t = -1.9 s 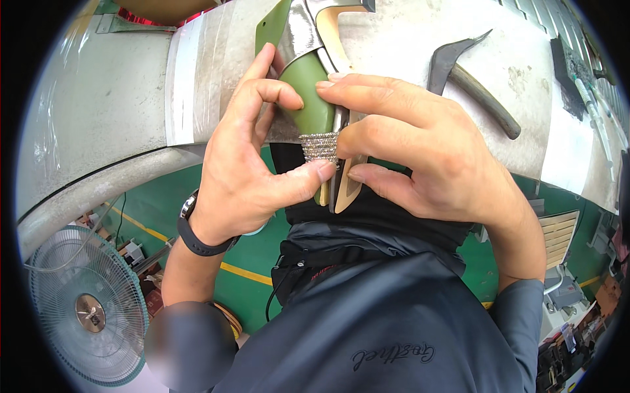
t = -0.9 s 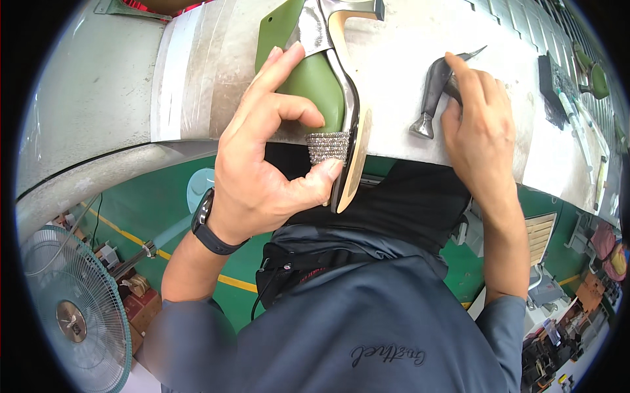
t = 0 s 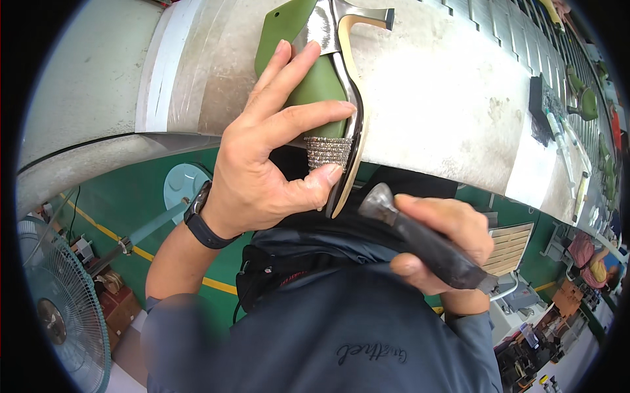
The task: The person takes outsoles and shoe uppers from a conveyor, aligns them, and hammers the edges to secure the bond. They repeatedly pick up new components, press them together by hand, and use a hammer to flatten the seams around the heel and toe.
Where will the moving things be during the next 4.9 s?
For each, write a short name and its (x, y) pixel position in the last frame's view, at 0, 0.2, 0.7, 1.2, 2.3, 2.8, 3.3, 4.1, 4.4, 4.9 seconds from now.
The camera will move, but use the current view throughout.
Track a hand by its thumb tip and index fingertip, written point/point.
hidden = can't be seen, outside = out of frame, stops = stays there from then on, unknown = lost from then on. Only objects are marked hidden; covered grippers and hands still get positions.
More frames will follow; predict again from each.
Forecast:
silver heeled sandal with tan sole on green last: (323, 86) (325, 88) (338, 89) (335, 82) (339, 82) (348, 80) (353, 71) (340, 83) (342, 93) (348, 108)
black cobbler's hammer: (433, 246) (421, 226) (427, 228) (426, 212) (442, 211) (431, 246) (381, 267) (467, 181) (473, 134) (462, 86)
left hand: (328, 165)/(342, 105) (332, 167)/(344, 107) (334, 163)/(352, 115) (345, 191)/(321, 100) (348, 150)/(355, 118) (355, 158)/(355, 110) (375, 166)/(368, 86) (350, 133)/(353, 93) (351, 136)/(357, 103) (362, 154)/(367, 122)
right hand: (381, 251)/(404, 187) (369, 223)/(382, 172) (369, 215)/(378, 169) (373, 207)/(386, 160) (378, 201)/(385, 148) (368, 218)/(377, 168) (344, 252)/(345, 222) (408, 162)/(414, 124) (427, 125)/(419, 109) (404, 75)/(401, 52)

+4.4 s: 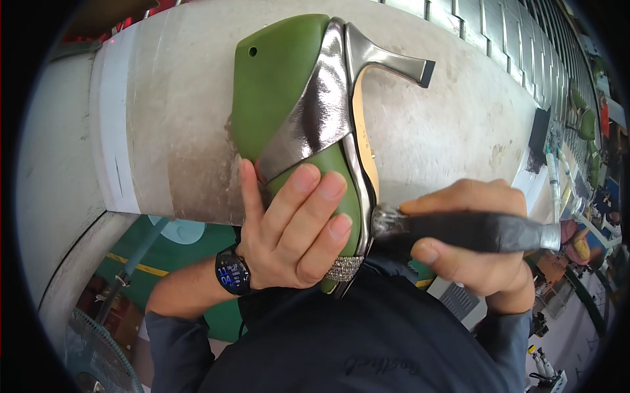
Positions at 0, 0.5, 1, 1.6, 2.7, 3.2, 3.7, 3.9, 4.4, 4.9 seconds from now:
silver heeled sandal with tan sole on green last: (320, 147) (327, 159) (320, 134) (347, 131) (361, 124) (526, 12) (527, 9) (550, 39) stops
black cobbler's hammer: (468, 230) (465, 160) (474, 114) (544, 266) (487, 226) (493, 158) stops
left hand: (335, 223)/(343, 212) (347, 239)/(354, 224) (339, 210)/(353, 195) (354, 166)/(405, 150) (364, 157)/(411, 142) (542, 85)/(489, 43) outside outside unknown
right hand: (420, 254)/(413, 204) (403, 168)/(402, 124) (398, 143)/(399, 119) (516, 263)/(514, 216) (462, 198)/(477, 174) (530, 118)/(585, 94) unknown

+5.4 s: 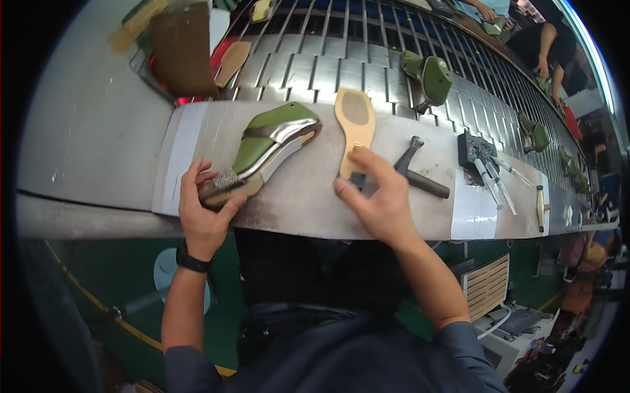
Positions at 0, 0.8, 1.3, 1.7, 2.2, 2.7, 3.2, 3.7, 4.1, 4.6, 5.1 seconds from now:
tan outsole with silver heel: (356, 136) (352, 136) (373, 245) (411, 260) (357, 282) (316, 301) (300, 302) (295, 312) (293, 324) (343, 226) (321, 237)
silver sandal upper on green last: (262, 152) (256, 162) (233, 141) (332, 197) (291, 260) (266, 245) (256, 242) (281, 250) (234, 273) (298, 215) (290, 224)
left hand: (240, 193)/(199, 155) (216, 204)/(202, 187) (210, 111)/(206, 85) (325, 125)/(330, 92) (258, 209)/(363, 143) (347, 304)/(370, 179) (344, 305)/(365, 182) (276, 231)/(357, 207) (313, 262)/(315, 242) (264, 92)/(333, 93) (306, 123)/(342, 98)
right hand: (343, 180)/(355, 157) (335, 169)/(351, 155) (392, 268)/(385, 245) (393, 256)/(379, 250) (364, 269)/(340, 270) (358, 281)/(334, 280) (353, 279)/(330, 279) (336, 289)/(322, 296) (303, 311)/(307, 316) (392, 192)/(356, 189) (385, 204)/(354, 193)

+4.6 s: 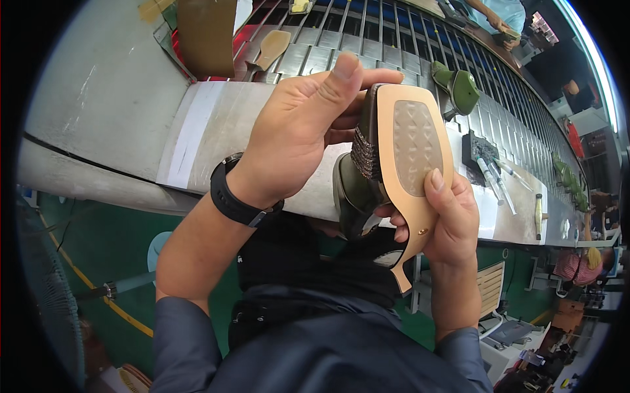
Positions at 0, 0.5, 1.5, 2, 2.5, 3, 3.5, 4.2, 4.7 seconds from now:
tan outsole with silver heel: (413, 177) (410, 181) (278, 238) (257, 246) (258, 233) (255, 225) (299, 220) (326, 209) (334, 221)
silver sandal upper on green last: (362, 172) (357, 180) (314, 210) (291, 211) (285, 199) (278, 192) (330, 200) (346, 201) (312, 200)
left hand: (350, 57)/(390, 76) (385, 89)/(400, 81) (209, 132)/(281, 149) (248, 174)/(252, 164) (244, 157)/(225, 152) (210, 143)/(204, 147) (299, 141)/(284, 123) (249, 116)/(310, 135) (268, 132)/(343, 146)
right hand: (435, 166)/(398, 165) (430, 174)/(397, 167) (299, 263)/(306, 252) (273, 273)/(282, 259) (285, 252)/(304, 250) (284, 231)/(307, 235) (325, 223)/(350, 153) (381, 234)/(400, 199) (349, 201)/(350, 181)

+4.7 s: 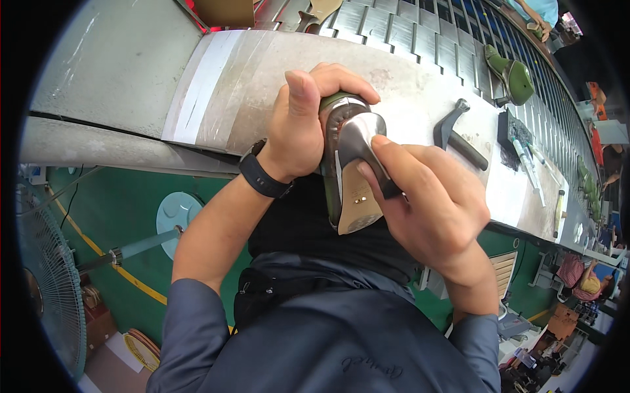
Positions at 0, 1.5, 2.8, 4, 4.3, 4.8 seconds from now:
tan outsole with silver heel: (358, 185) (379, 146) (383, 147) (347, 128) (342, 128) (339, 129)
silver sandal upper on green last: (333, 157) (350, 142) (355, 144) (324, 106) (326, 104) (332, 100)
left hand: (281, 69)/(371, 99) (373, 36)/(389, 63) (384, 40)/(383, 65) (313, 164)/(287, 123) (318, 134)/(308, 103) (322, 128)/(318, 76)
right hand: (378, 162)/(383, 137) (360, 95)/(379, 111) (369, 96)/(380, 96) (365, 126)/(363, 74) (354, 126)/(350, 79) (353, 124)/(350, 79)

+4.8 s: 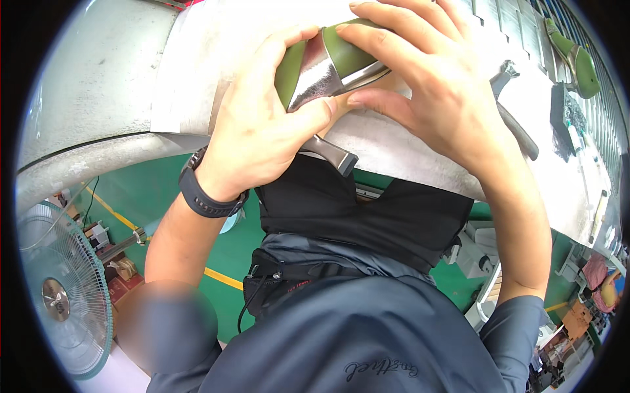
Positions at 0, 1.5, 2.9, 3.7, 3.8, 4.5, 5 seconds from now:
black cobbler's hammer: (495, 96) (495, 96) (529, 78) (532, 33) (534, 35) (456, 187) (433, 194)
tan outsole with silver heel: (346, 101) (378, 87) (422, 92) (432, 77) (432, 79) (434, 87) (383, 114)
silver sandal upper on green last: (333, 61) (354, 56) (397, 78) (410, 75) (410, 77) (417, 78) (372, 76)
left hand: (324, 99)/(313, 30) (351, 89)/(342, 20) (405, 102)/(416, 5) (402, 113)/(417, 8) (402, 112)/(417, 8) (399, 109)/(417, 10) (375, 77)/(376, 42)
right hand: (367, 93)/(354, 30) (383, 76)/(365, 3) (481, 50)/(472, 35) (481, 14)/(473, 7) (481, 18)/(472, 9) (420, 141)/(436, 102) (401, 141)/(416, 109)

